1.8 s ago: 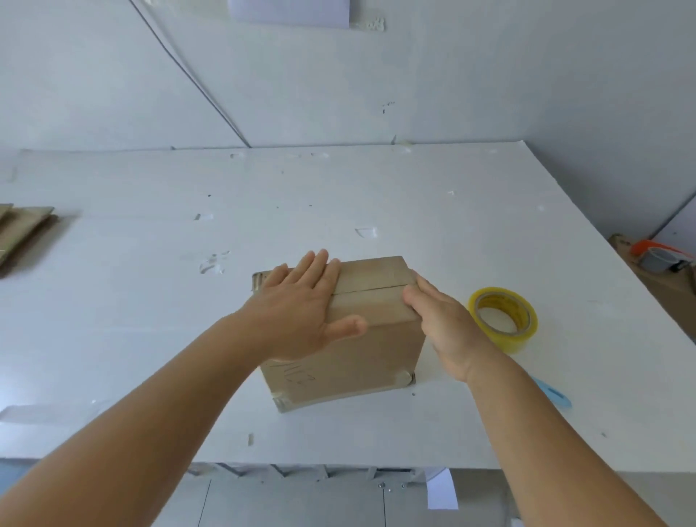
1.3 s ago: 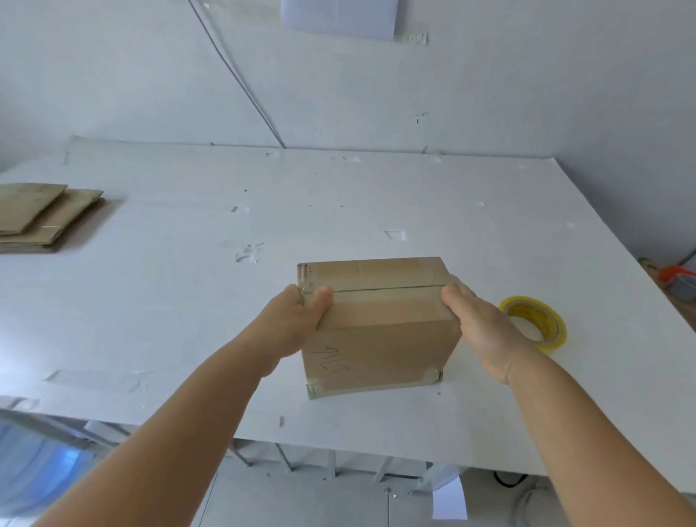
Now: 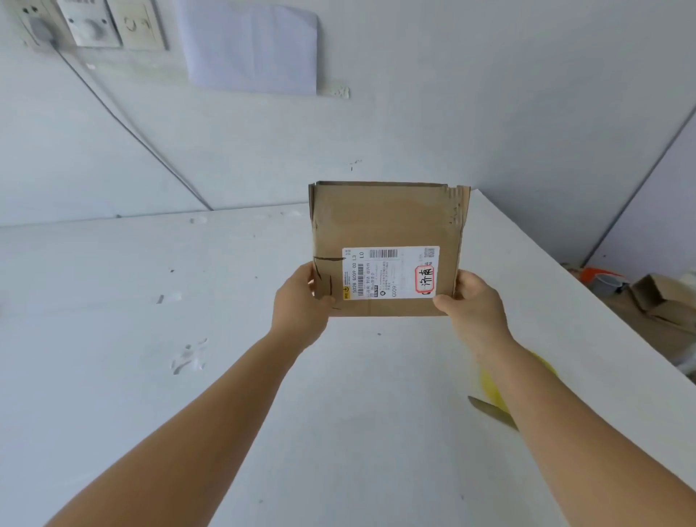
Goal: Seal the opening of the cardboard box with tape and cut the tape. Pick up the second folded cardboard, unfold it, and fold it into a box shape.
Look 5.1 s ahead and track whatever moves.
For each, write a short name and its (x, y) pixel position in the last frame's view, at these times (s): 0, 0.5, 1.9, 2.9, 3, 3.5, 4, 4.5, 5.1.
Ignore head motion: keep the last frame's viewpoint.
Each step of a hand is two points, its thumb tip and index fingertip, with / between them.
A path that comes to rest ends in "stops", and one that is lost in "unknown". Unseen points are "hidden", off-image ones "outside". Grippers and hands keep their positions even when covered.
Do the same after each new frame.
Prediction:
tall cardboard box with shipping label: (388, 250) (415, 241) (442, 231) stops
left hand: (323, 300)/(329, 275) (394, 270)/(375, 233) (421, 264)/(416, 234) (119, 479)/(117, 419) outside/(23, 462) outside outside outside outside
right hand: (438, 300)/(432, 279) (442, 256)/(451, 241) (446, 257)/(455, 246) (161, 470)/(196, 400) (77, 518)/(125, 431) outside outside outside outside

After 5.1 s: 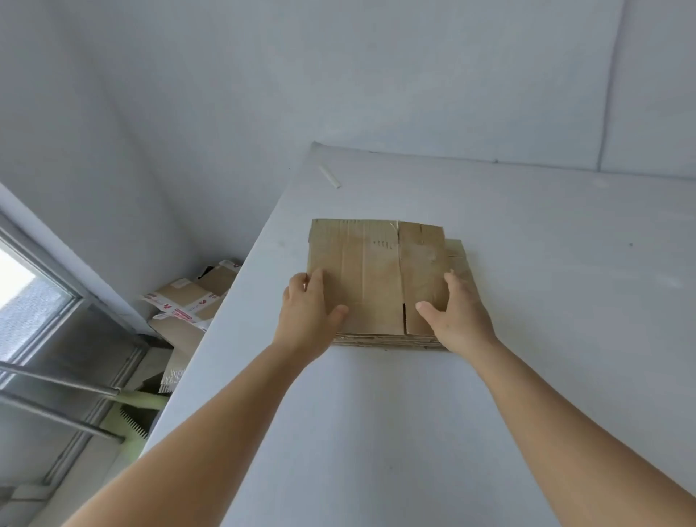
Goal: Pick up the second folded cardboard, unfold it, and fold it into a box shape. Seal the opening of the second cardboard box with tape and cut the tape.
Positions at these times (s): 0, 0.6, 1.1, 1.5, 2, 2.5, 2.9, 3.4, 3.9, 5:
small plain cardboard box: (377, 278) (545, 335) outside outside outside outside outside outside outside outside
left hand: (342, 302)/(321, 269) (496, 371)/(444, 295) outside outside outside outside outside outside outside outside
right hand: (420, 298)/(449, 267) (603, 389)/(654, 336) outside outside outside outside outside outside outside outside

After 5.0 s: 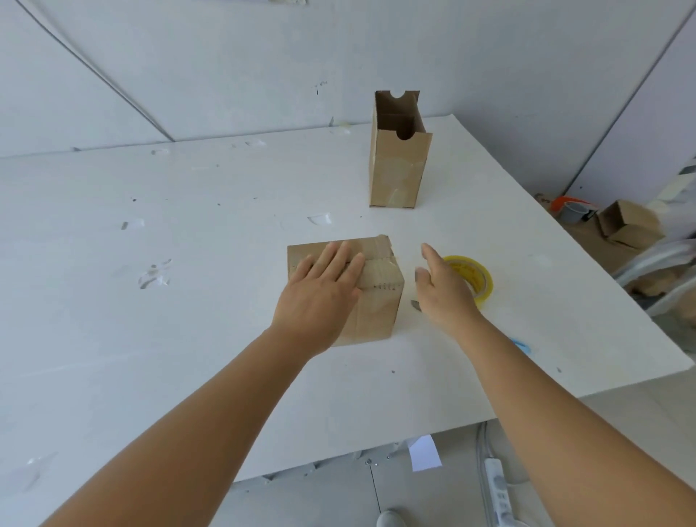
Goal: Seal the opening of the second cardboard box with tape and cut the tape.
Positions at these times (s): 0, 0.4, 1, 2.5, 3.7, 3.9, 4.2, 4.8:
yellow tape roll: (464, 281) (459, 282) (412, 206) (373, 210) (355, 238) (352, 224) (351, 225) (356, 229)
left hand: (357, 280)/(359, 242) (357, 285)/(352, 259) (353, 277)/(357, 250) (352, 248)/(362, 266) (305, 251)/(313, 253) (304, 243)/(313, 246) (311, 241)/(314, 252) (306, 244)/(296, 254)
right hand: (419, 267)/(422, 244) (458, 302)/(447, 296) (420, 226)/(409, 194) (360, 217)/(376, 205) (328, 261)/(360, 231) (329, 219)/(355, 209) (326, 188)/(355, 208) (327, 223)/(346, 188)

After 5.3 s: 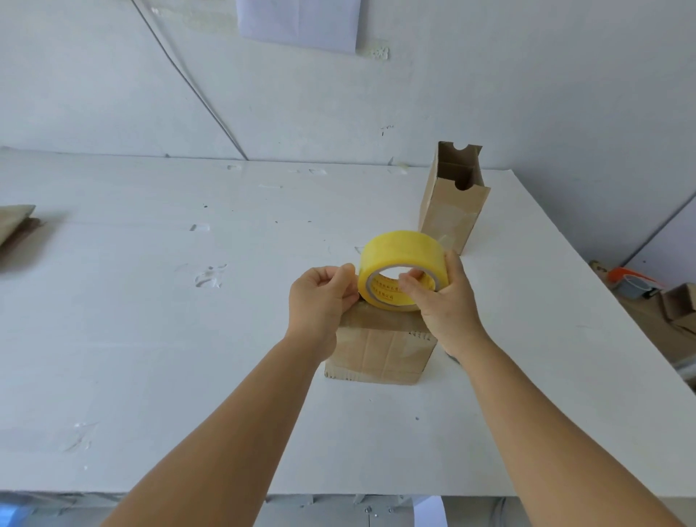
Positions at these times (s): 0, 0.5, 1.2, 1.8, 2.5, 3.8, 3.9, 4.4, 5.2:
small plain cardboard box: (381, 337) (381, 337) (381, 337) (381, 337) (381, 337) (378, 324) (378, 324) (367, 322) (365, 323)
yellow tape roll: (403, 271) (381, 271) (383, 267) (366, 265) (366, 269) (485, 305) (482, 306) (485, 307) (506, 330)
left hand: (354, 269)/(351, 281) (324, 277)/(315, 268) (300, 283)/(300, 282) (324, 297)/(313, 299) (364, 328)/(331, 288) (378, 327)/(373, 266) (379, 326)/(374, 266) (443, 335)/(434, 270) (462, 314)/(433, 279)
right hand: (399, 274)/(416, 260) (386, 284)/(397, 275) (410, 259)/(414, 267) (398, 263)/(403, 270) (399, 261)/(405, 273) (456, 283)/(460, 273) (453, 283)/(457, 276) (449, 283)/(453, 276) (459, 317)/(456, 312)

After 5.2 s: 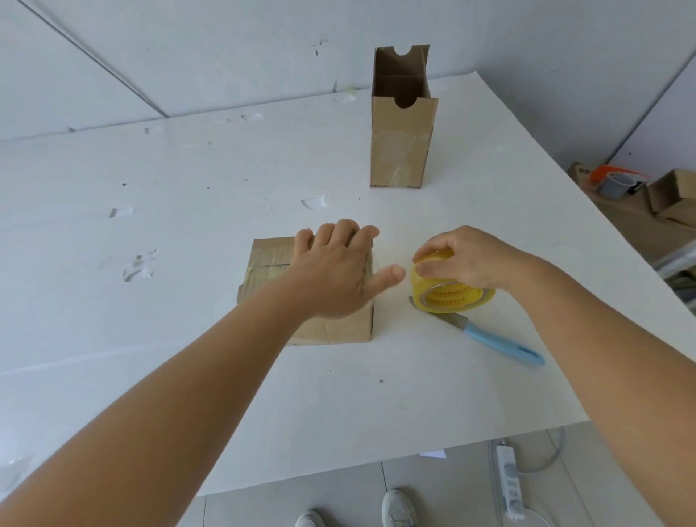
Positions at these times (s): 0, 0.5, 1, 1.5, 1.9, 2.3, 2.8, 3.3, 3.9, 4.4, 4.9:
small plain cardboard box: (309, 291) (309, 301) (320, 304) (318, 310) (315, 312) (315, 319) (316, 323) stops
yellow tape roll: (451, 283) (427, 285) (423, 283) (410, 297) (410, 297) (410, 297) (410, 297) (410, 297) (410, 297) (410, 297) (399, 289)
knife with blue handle: (474, 330) (474, 330) (474, 330) (474, 330) (457, 330) (464, 367) (418, 328) (393, 326) (463, 322) (501, 353) (501, 353)
left hand: (405, 268)/(375, 227) (359, 264)/(386, 253) (386, 271)/(399, 256) (389, 264)/(409, 247) (386, 260)/(407, 245) (389, 259)/(408, 244) (394, 268)/(411, 253) (395, 271)/(404, 238) (398, 268)/(405, 239) (398, 267)/(406, 240) (379, 269)/(406, 241)
right hand: (411, 267)/(409, 260) (399, 254)/(387, 264) (411, 250)/(404, 257) (462, 309)/(464, 290) (463, 326)/(459, 330) (470, 349)/(477, 370) (438, 307)/(441, 328) (418, 306)/(424, 323) (471, 316)/(459, 329) (427, 292)/(447, 261) (395, 276)/(403, 272)

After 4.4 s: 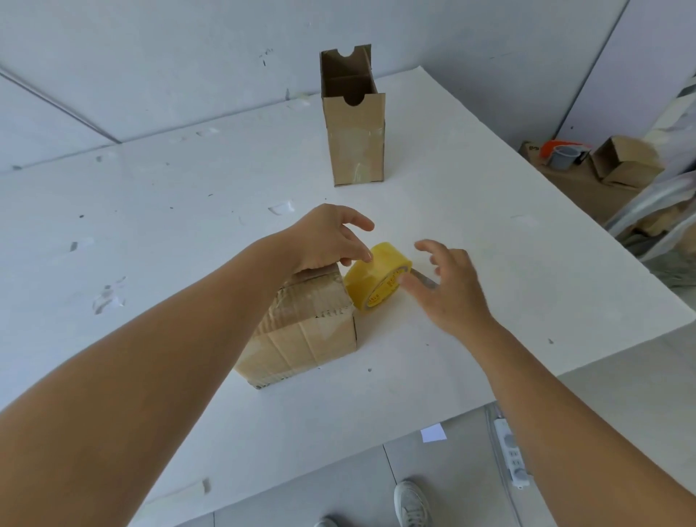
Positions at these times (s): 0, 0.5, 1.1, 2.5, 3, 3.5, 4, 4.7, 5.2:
small plain cardboard box: (298, 326) (297, 326) (299, 327) (298, 329) (299, 329) (299, 329) (298, 330) (279, 334) (281, 333)
yellow tape roll: (377, 276) (369, 274) (384, 261) (399, 273) (383, 269) (389, 273) (398, 315) stops
left hand: (368, 256)/(373, 230) (351, 260)/(373, 231) (359, 257)/(381, 224) (364, 245)/(379, 225) (378, 250)/(373, 235) (354, 217)/(373, 228) (351, 225)/(372, 217) (339, 334)/(316, 249) (293, 330)/(260, 258)
right hand: (399, 276)/(414, 245) (367, 265)/(374, 260) (390, 249)/(379, 248) (413, 246)/(416, 243) (393, 242)/(398, 238) (400, 244)/(403, 242) (378, 250)/(370, 273) (346, 288)/(354, 293) (317, 284)/(319, 252)

